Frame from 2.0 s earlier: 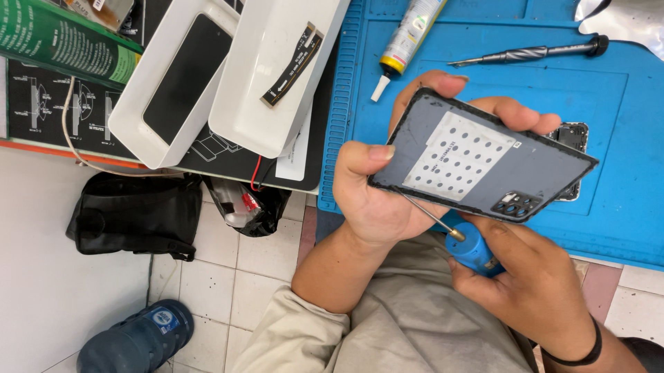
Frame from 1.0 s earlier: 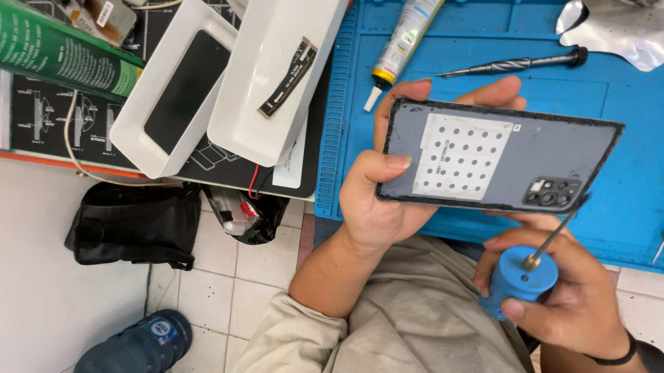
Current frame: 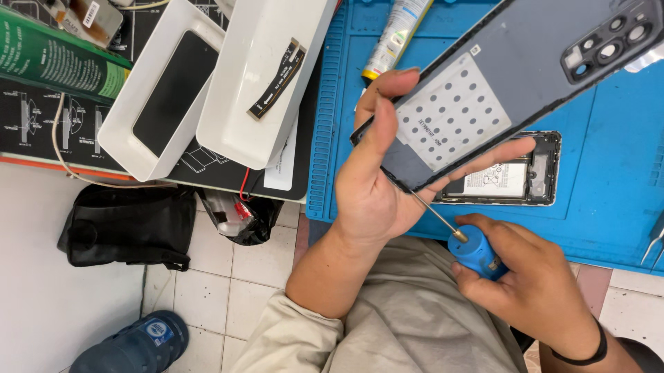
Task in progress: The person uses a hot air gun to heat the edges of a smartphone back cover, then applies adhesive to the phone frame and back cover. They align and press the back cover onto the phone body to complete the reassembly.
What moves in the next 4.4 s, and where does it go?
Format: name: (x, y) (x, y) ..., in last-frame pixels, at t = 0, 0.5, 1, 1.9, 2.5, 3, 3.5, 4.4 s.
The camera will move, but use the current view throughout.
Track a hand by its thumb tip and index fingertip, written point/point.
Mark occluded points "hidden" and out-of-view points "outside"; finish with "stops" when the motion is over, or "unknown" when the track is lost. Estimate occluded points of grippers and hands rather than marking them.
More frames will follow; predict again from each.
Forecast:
gray phone back cover: (508, 83) (502, 92) (515, 99) (527, 105) (525, 114) (521, 111) (494, 104) (492, 104)
blue rotary glue remover tool: (476, 252) (466, 255) (460, 254) (456, 253) (452, 252) (449, 251) stops
left hand: (378, 106)/(416, 78) (351, 125)/(402, 133) (364, 135)/(414, 137) (385, 150)/(428, 148) (378, 146)/(427, 155) (380, 151)/(425, 159) (364, 148)/(409, 151) (358, 150)/(405, 152)
right hand: (458, 269)/(464, 223) (446, 267)/(456, 222) (441, 266)/(451, 225) (437, 262)/(447, 225) (435, 263)/(445, 226) (431, 261)/(442, 220) (434, 263)/(443, 225) (429, 264)/(439, 227)

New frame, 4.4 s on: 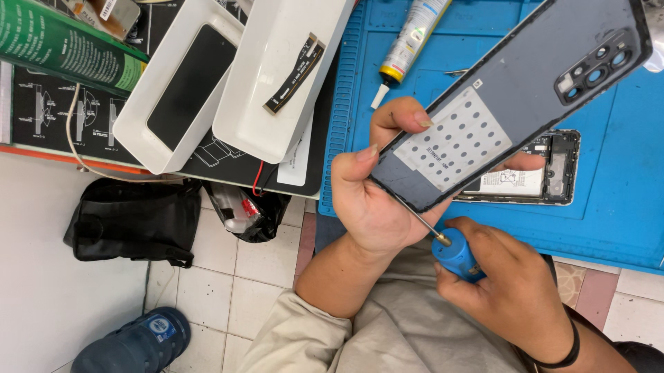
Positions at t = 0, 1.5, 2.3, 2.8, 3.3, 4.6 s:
gray phone back cover: (508, 100) (386, 79) (421, 84) (402, 86) (381, 85) (388, 87)
blue rotary glue remover tool: (458, 255) (494, 260) (479, 263) (472, 265) (466, 266) (462, 268)
left hand: (370, 147)/(418, 149) (315, 110)/(453, 101) (340, 103)/(474, 126) (329, 112)/(467, 127) (313, 119)/(450, 119) (320, 121)/(456, 119)
right hand: (440, 263)/(450, 226) (471, 277)/(475, 213) (462, 277)/(468, 225) (455, 279)/(458, 230) (448, 281)/(453, 232) (445, 280)/(449, 232)

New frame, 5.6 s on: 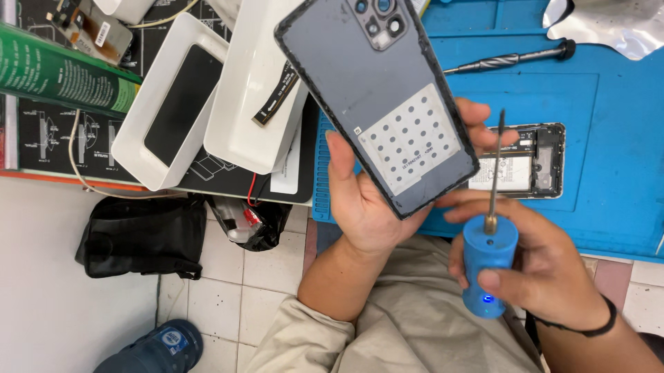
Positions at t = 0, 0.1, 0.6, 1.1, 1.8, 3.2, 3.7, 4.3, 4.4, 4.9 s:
gray phone back cover: (379, 95) (376, 103) (367, 127) (350, 123) (354, 129) (351, 132) (351, 133) (351, 136) (351, 135) (359, 139)
blue rotary glue remover tool: (488, 259) (485, 244) (487, 243) (468, 266) (458, 267) (451, 267) stops
left hand: (317, 138)/(439, 112) (329, 143)/(449, 120) (266, 142)/(397, 85) (237, 141)/(378, 89) (246, 141)/(385, 94) (245, 144)/(387, 90) (245, 147)/(387, 86) (246, 148)/(391, 88) (246, 148)/(391, 89) (250, 145)/(403, 95)
right hand: (477, 273)/(455, 219) (479, 260)/(461, 207) (468, 267)/(464, 207) (453, 286)/(449, 234) (443, 278)/(446, 234) (435, 282)/(436, 237) (431, 283)/(433, 237) (430, 280)/(433, 237) (430, 281)/(433, 236) (432, 286)/(428, 240)

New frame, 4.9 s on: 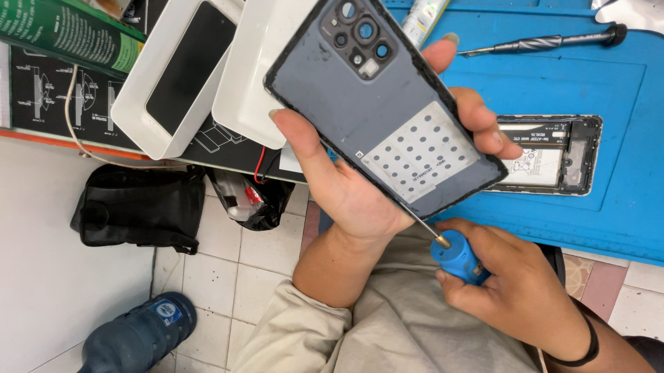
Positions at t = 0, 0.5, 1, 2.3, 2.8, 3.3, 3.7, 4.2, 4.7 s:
gray phone back cover: (383, 112) (375, 111) (383, 118) (381, 120) (378, 120) (379, 118) (386, 118) (392, 116) (414, 127)
blue rotary glue remover tool: (459, 257) (459, 258) (450, 256) (452, 256) (448, 255) (448, 254) (444, 252) (489, 264) (504, 238)
left hand: (263, 114)/(439, 63) (257, 120)/(428, 57) (262, 131)/(441, 63) (258, 145)/(432, 59) (254, 149)/(425, 60) (254, 148)/(425, 58) (264, 151)/(431, 77) (272, 134)/(429, 64) (254, 123)/(400, 58)
right hand: (441, 276)/(440, 229) (440, 271)/(442, 225) (436, 268)/(439, 227) (435, 266)/(444, 231) (430, 266)/(439, 230) (432, 265)/(440, 229) (429, 262)/(441, 223) (470, 280)/(455, 228) (482, 259)/(482, 205)

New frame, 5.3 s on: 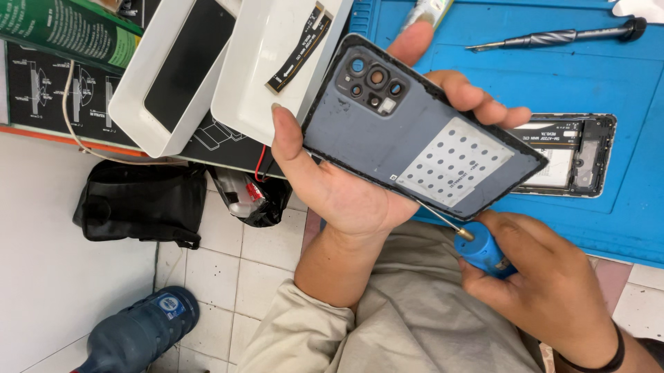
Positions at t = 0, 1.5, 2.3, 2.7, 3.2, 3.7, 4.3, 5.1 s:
gray phone back cover: (418, 132) (422, 136) (425, 134) (416, 132) (412, 141) (410, 138) (400, 131) (403, 129)
blue rotary glue remover tool: (482, 251) (458, 251) (445, 247) (455, 248) (451, 247) (446, 247) (447, 242) (447, 241)
left hand: (267, 107)/(412, 60) (278, 121)/(418, 77) (299, 132)/(426, 78) (285, 108)/(423, 66) (289, 101)/(436, 74) (291, 102)/(435, 72) (276, 106)/(396, 69) (274, 117)/(397, 69)
right hand: (465, 264)/(480, 222) (442, 256)/(458, 232) (430, 246)/(449, 222) (439, 251)/(456, 228) (438, 246)/(454, 230) (435, 248)/(452, 228) (439, 241)/(465, 214) (440, 241)/(463, 214)

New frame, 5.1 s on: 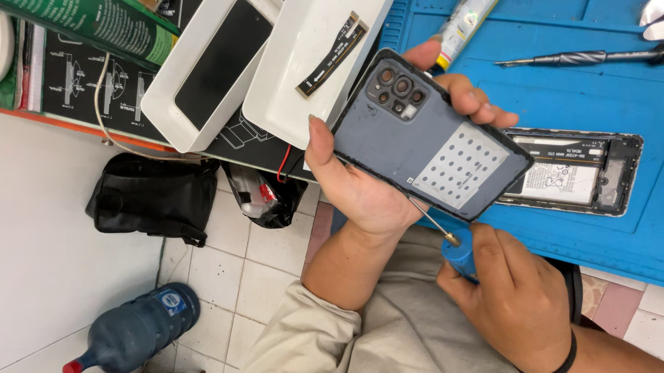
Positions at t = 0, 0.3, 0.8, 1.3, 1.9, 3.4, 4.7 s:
gray phone back cover: (428, 139) (431, 140) (426, 137) (424, 136) (435, 142) (430, 146) (431, 155)
blue rotary glue remover tool: (461, 252) (461, 250) (459, 247) (462, 239) (462, 236) (463, 241) (456, 240)
left hand: (305, 121)/(427, 83) (307, 118)/(430, 83) (301, 120)/(425, 84) (297, 123)/(414, 76) (317, 124)/(436, 90) (304, 127)/(435, 96) (332, 138)/(428, 97)
right hand: (453, 251)/(479, 226) (453, 250)/(479, 223) (453, 250)/(478, 219) (455, 249)/(480, 217) (459, 243)/(480, 209) (460, 247)/(479, 216) (454, 246)/(470, 214)

